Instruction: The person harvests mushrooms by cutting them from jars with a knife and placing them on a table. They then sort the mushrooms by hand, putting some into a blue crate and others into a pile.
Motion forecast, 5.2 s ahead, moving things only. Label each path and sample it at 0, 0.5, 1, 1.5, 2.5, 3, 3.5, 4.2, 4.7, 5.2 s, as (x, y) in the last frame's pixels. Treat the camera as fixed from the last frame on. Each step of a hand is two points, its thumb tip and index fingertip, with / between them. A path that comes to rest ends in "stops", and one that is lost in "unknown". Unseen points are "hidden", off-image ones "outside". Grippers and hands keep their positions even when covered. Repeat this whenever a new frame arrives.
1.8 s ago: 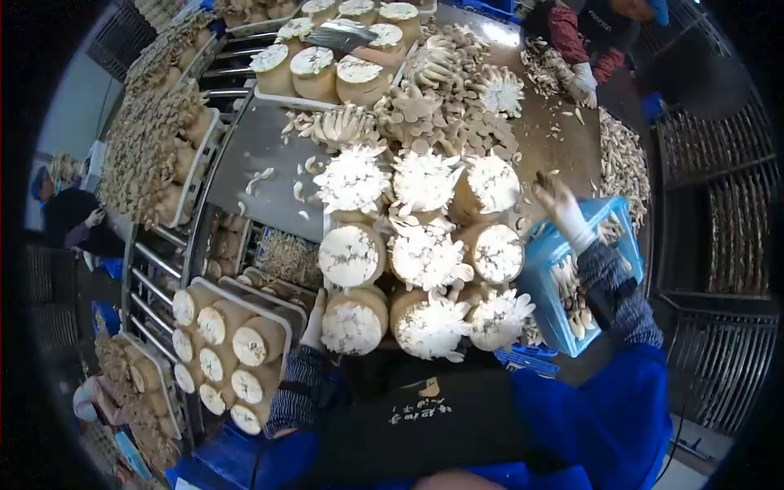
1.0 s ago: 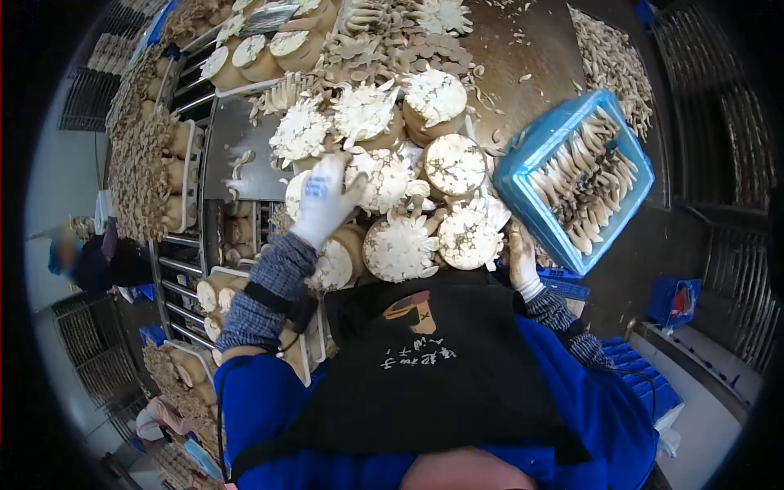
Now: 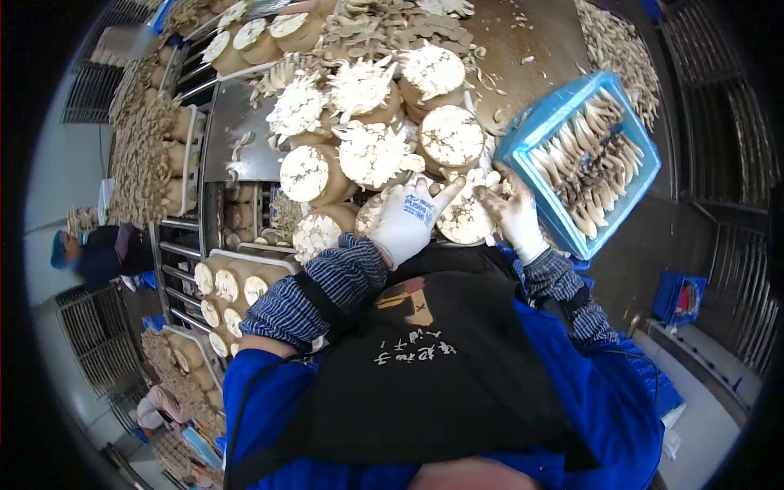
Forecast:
left hand: (425, 219)/(451, 176) (357, 180)/(360, 163) (234, 219)/(207, 223) (287, 167)/(273, 151) (335, 149)/(347, 123) (329, 98)/(329, 77) (303, 69)/(289, 65) (264, 106)/(267, 103) (275, 116)/(270, 115) (210, 218)/(212, 227)
right hand: (482, 193)/(498, 169) (455, 168)/(456, 158) (251, 207)/(256, 192) (382, 138)/(392, 106) (334, 73)/(355, 58) (371, 35)/(385, 27) (390, 67)/(399, 51) (325, 104)/(328, 103) (292, 116)/(288, 128) (202, 212)/(212, 209)

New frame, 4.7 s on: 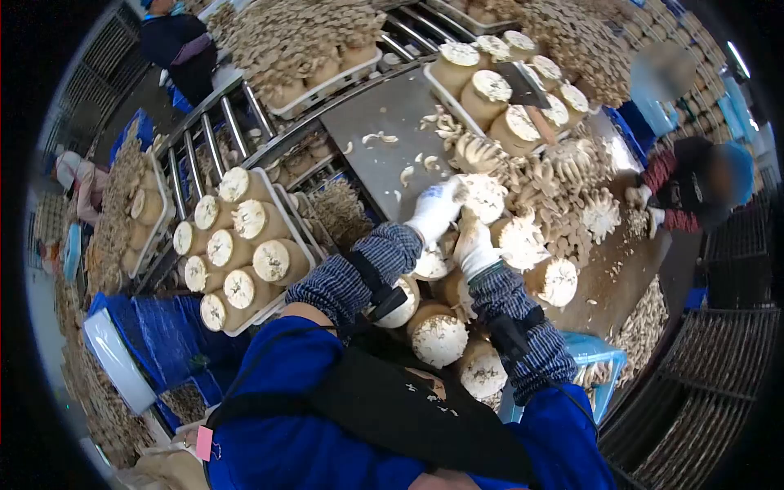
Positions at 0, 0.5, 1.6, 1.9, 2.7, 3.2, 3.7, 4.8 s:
left hand: (458, 190)/(451, 179) (306, 164)/(292, 164) (472, 329)/(477, 281) (475, 323)/(487, 313) (545, 435)/(574, 430) (365, 228)/(362, 221) (365, 249)/(364, 242) (387, 239)/(384, 246)
right hand: (464, 204)/(451, 205) (323, 169)/(327, 172) (553, 299)/(567, 279) (493, 422)/(480, 425) (472, 436)/(468, 429) (558, 338)/(572, 331) (586, 296)/(578, 302) (546, 320)/(528, 306)

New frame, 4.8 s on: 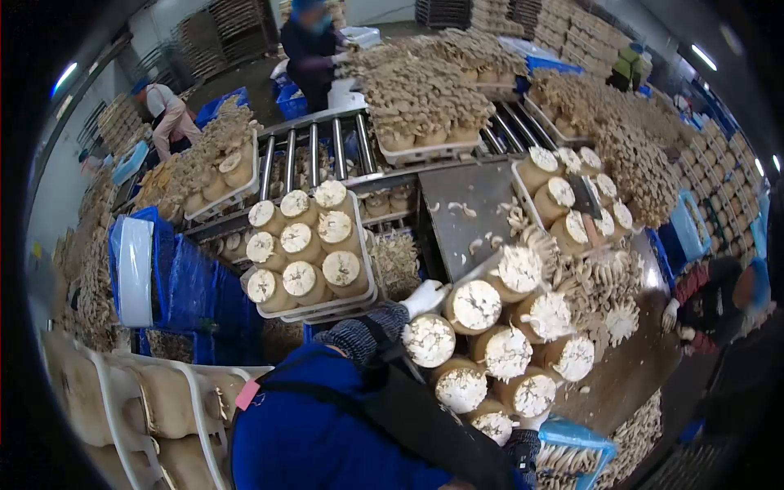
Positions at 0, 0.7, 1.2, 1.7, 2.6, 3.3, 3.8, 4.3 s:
white tray of nine cut jars: (500, 348) (480, 338) (397, 275) (288, 228) (300, 220) stops
left hand: (451, 286)/(443, 293) (411, 284)/(412, 293) (306, 273)/(310, 271) (216, 276)/(228, 269) (462, 333)/(462, 328) (451, 315)/(453, 315) (351, 331)/(353, 329) (403, 306)/(407, 308)
right hand: (554, 398)/(542, 384) (556, 375)/(535, 362) (496, 259)/(467, 258) (365, 229)/(364, 228) (485, 358)/(482, 360) (489, 360)/(485, 364) stops

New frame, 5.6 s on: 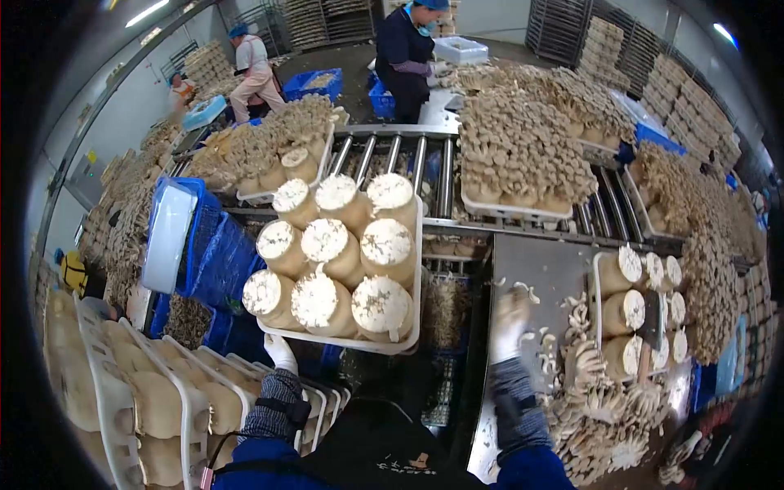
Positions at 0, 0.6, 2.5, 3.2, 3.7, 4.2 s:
cleaver with wooden handle: (650, 328) (650, 328) (656, 328) (536, 376) hidden hidden
white tray of nine cut jars: (337, 260) (343, 246) (407, 158) stops
white tray of nine cut jars: (639, 314) (639, 314) (639, 314) (639, 314) (642, 310) (645, 297)
left hand: (270, 326)/(274, 323) (257, 298)/(255, 294) (585, 333)/(592, 323) (569, 263)/(567, 272) (598, 331)/(594, 333) (617, 286)/(616, 290)
right hand: (507, 295)/(516, 287) (418, 312)/(417, 313) (644, 367)/(661, 364) (509, 424)/(512, 418) (608, 414)/(614, 408) (677, 353)/(671, 350)

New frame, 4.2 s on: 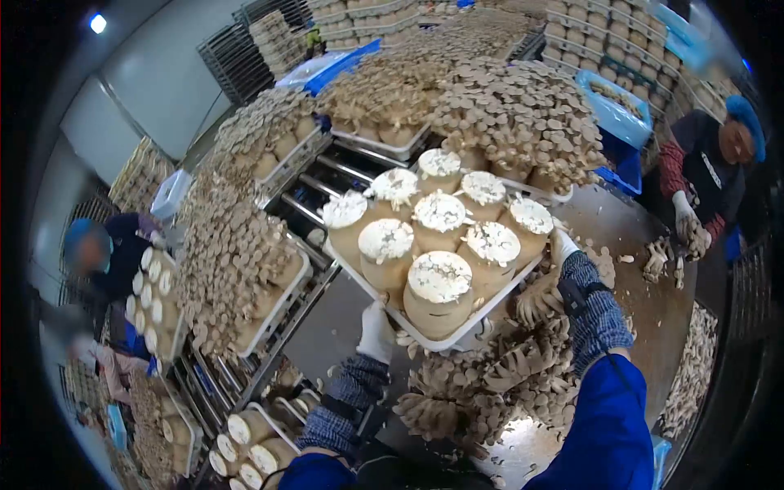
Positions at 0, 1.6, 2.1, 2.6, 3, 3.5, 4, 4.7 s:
cleaver with wooden handle: hidden hidden hidden (442, 442) (442, 442) (444, 402) (450, 354) (444, 394)
white tray of nine cut jars: (439, 239) (238, 447) (205, 394) (176, 385) (176, 385) (176, 385) hidden hidden
cut oyster mushroom cluster: (431, 410) (431, 410) (431, 410) (431, 410) (408, 442) (419, 416) (400, 350) (401, 343)
left hand: (384, 291)/(392, 289) outside/(247, 486) (197, 447)/(196, 440) (281, 456)/(272, 450) (420, 451)/(384, 438) (432, 432)/(394, 414) (422, 399)/(422, 382) (462, 420)/(465, 405)
right hand: (549, 215)/(540, 219) (266, 376)/(276, 379) (258, 346)/(254, 344) (394, 466)/(390, 458) outside/(481, 486) (476, 436)/(473, 418) (483, 397)/(489, 374) (465, 444)/(467, 435)

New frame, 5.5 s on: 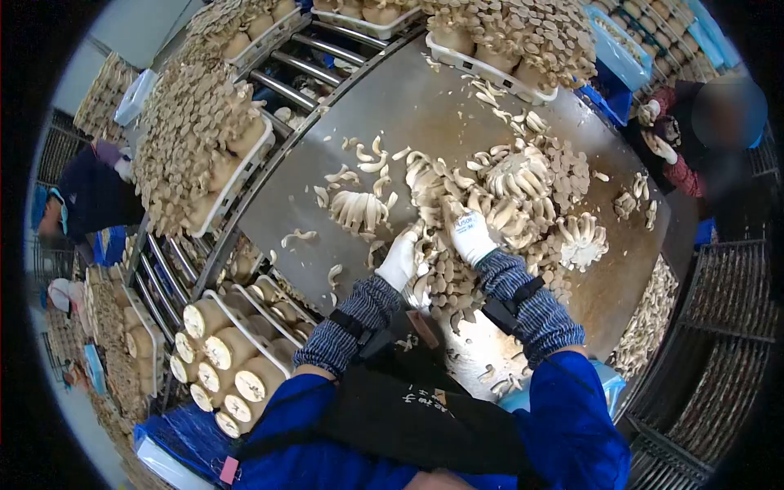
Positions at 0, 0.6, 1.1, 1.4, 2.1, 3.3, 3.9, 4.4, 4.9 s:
cleaver with wooden handle: (419, 321) (419, 321) (419, 321) (419, 321) (419, 321) (419, 321) (419, 321) (395, 270) (409, 343)
cut oyster mushroom cluster: (359, 209) (359, 209) (359, 209) (359, 209) (359, 209) (359, 209) (359, 209) (368, 219) (404, 196)
left hand: (418, 224)/(427, 222) (433, 215)/(433, 215) (407, 249)/(412, 242) (352, 288)/(346, 273) (290, 262)/(265, 247) (345, 263)/(331, 246) (272, 295)/(258, 292) (377, 256)/(358, 218) (408, 241)/(398, 203)
right hand: (451, 220)/(444, 198) (448, 203)/(451, 186) (411, 264)/(411, 254) (343, 313)/(334, 289) (391, 188)/(394, 184) (354, 175)/(364, 166) (283, 256)/(280, 239) (417, 322)/(418, 301) (438, 375)/(425, 362)

